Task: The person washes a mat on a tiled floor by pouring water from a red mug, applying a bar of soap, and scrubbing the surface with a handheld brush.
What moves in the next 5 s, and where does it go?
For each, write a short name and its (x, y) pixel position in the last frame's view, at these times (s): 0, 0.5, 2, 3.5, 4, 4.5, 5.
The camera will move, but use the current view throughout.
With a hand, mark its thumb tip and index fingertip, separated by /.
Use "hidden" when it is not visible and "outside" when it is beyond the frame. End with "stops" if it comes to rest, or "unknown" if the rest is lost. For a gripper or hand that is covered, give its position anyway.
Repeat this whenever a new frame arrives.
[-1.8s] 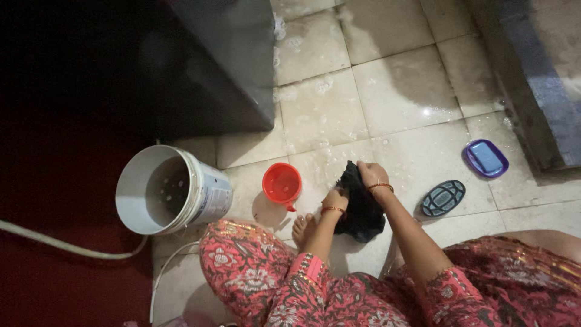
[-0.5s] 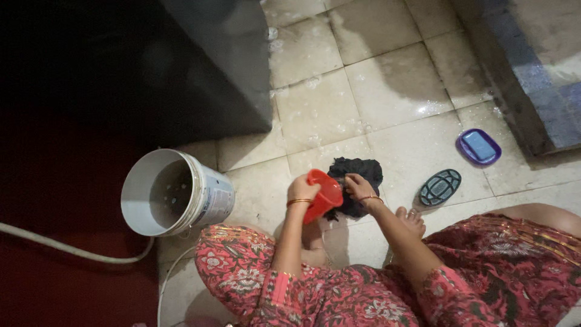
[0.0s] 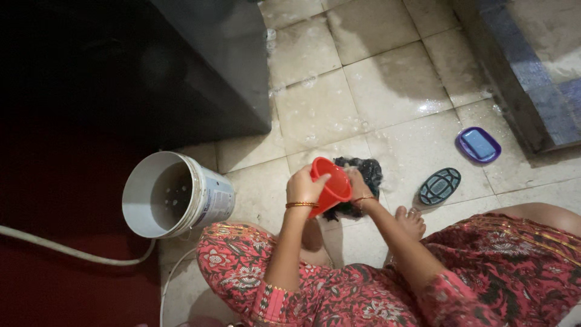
black cloth mat: (360, 183) (360, 183) (354, 177) (364, 158) (362, 172) (364, 170) (357, 171)
red plastic mug: (328, 187) (360, 207) (398, 227) (405, 219) (401, 221) (378, 219) (334, 139)
left hand: (327, 176)/(316, 168) (331, 191)/(334, 192) (345, 170)/(342, 164) (352, 171)/(351, 153) (352, 195)/(347, 191) (351, 185)/(350, 179) (311, 148)/(309, 143)
right hand: (338, 184)/(344, 167) (361, 210)/(360, 208) (382, 203)/(396, 202) (388, 200)/(399, 194) (386, 203)/(395, 197) (378, 191)/(386, 196) (343, 166)/(343, 158)

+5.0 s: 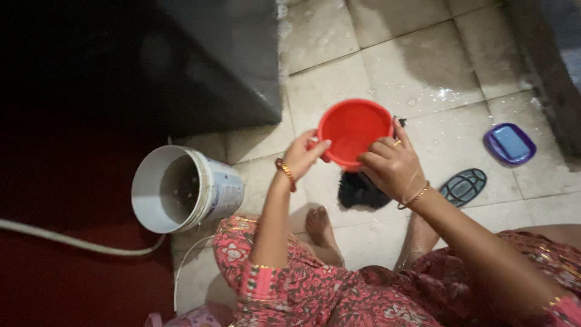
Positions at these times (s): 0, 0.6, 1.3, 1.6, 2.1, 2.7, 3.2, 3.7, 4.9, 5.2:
black cloth mat: (365, 184) (365, 184) (365, 184) (365, 184) (365, 184) (365, 184) (365, 184) (365, 184) (375, 157) (376, 171)
red plastic mug: (355, 134) (159, 173) (190, 188) (171, 193) (181, 157) (355, 193) (377, 199) (415, 209) (408, 209) (409, 209)
left hand: (329, 143)/(327, 135) (155, 184)/(133, 175) (197, 189)/(189, 178) (158, 199)/(155, 198) (159, 180)/(146, 158) (338, 191)/(331, 177) (353, 188)/(354, 190) (397, 177)/(395, 175) (357, 171)/(353, 158) (361, 182)/(346, 162)
right hand: (363, 167)/(363, 159) (359, 199)/(362, 167) (361, 209)/(361, 170) (366, 210)/(365, 175) (358, 187)/(360, 177) (378, 171)/(385, 158) (378, 212)/(381, 211) (403, 216)/(414, 216) (400, 222)/(412, 221) (397, 221)/(413, 219)

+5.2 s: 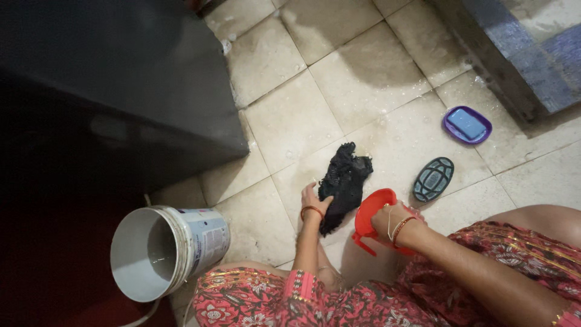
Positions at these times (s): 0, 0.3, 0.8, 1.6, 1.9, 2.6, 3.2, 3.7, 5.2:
black cloth mat: (344, 185) (351, 175) (338, 191) (344, 187) (338, 187) (335, 198) (335, 180) (337, 179) (337, 189)
red plastic mug: (381, 220) (379, 228) (385, 219) (383, 221) (390, 232) (388, 228) (388, 225) (368, 245) (135, 213)
left hand: (335, 198)/(316, 181) (354, 209)/(336, 176) (331, 189)/(320, 179) (334, 188)/(311, 169) (351, 208)/(340, 183) (348, 214)/(343, 205) (313, 191)/(318, 187) (348, 212)/(335, 185) (150, 233)/(137, 227)
right hand: (372, 236)/(388, 230) (364, 234)/(375, 226) (372, 230)/(383, 222) (369, 235)/(380, 224) (368, 239)/(380, 224) (367, 238)/(378, 221) (368, 235)/(379, 219) (353, 224)/(361, 210) (352, 196)/(343, 174)

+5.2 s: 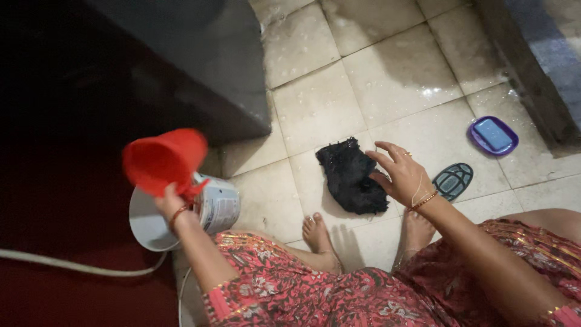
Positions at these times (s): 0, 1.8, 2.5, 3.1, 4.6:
red plastic mug: (164, 162) (171, 205) stops
left hand: (174, 183)/(163, 176) (234, 148)/(206, 141) (304, 168)/(282, 158) (342, 186)/(325, 182) (337, 163)/(339, 170)
right hand: (372, 175)/(368, 151) outside (345, 198)/(347, 186) (368, 173)/(387, 167) (359, 162)/(366, 170)

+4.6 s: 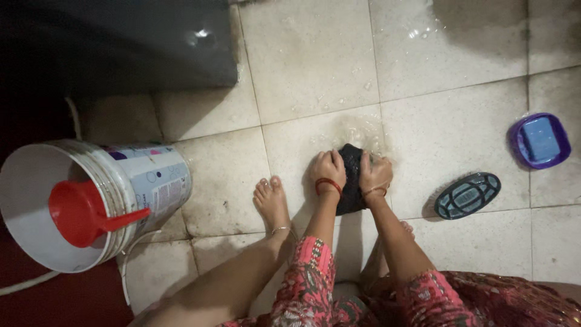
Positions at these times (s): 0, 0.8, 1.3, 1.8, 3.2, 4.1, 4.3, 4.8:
black cloth mat: (351, 178) (365, 188) (363, 175) (364, 180) (362, 178) (364, 190) (357, 192) (364, 192)
left hand: (335, 150)/(336, 158) (357, 186)/(353, 166) (352, 149)/(351, 155) (353, 149)/(348, 159) (356, 143)/(348, 153) (351, 201)/(342, 185) (351, 200)/(337, 178) (318, 150)/(340, 152)
right hand: (364, 151)/(369, 160) (358, 185)/(370, 167) (366, 155)/(370, 162) (367, 149)/(372, 159) (362, 144)/(371, 154) (350, 189)/(377, 163) (354, 172)/(390, 151) (341, 166)/(345, 178)

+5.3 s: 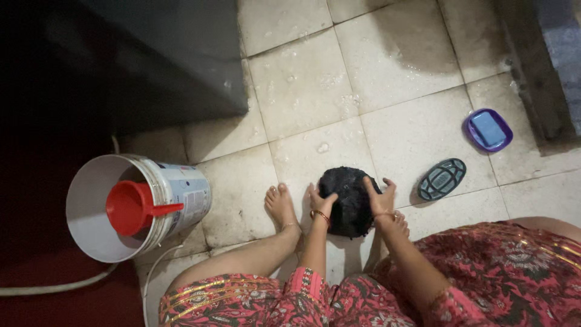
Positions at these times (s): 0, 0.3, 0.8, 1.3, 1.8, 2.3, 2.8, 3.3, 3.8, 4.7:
black cloth mat: (350, 201) (351, 183) (346, 179) (348, 176) (349, 176) (352, 189) (353, 195) (338, 206) (335, 202) (334, 200)
left hand: (334, 189)/(310, 179) (328, 161)/(331, 171) (343, 183)/(340, 166) (339, 159)/(336, 161) (330, 149)/(332, 158) (338, 175)/(330, 176) (340, 171)/(335, 170) (304, 157)/(304, 160) (326, 207)/(312, 174) (327, 227)/(321, 215)
right hand: (361, 179)/(379, 179) (371, 166)/(369, 168) (338, 183)/(349, 165) (349, 154)/(356, 156) (341, 143)/(355, 153) (341, 165)/(346, 165) (365, 174)/(375, 158) (359, 188)/(359, 176) (334, 189)/(337, 174) (399, 160)/(422, 151)

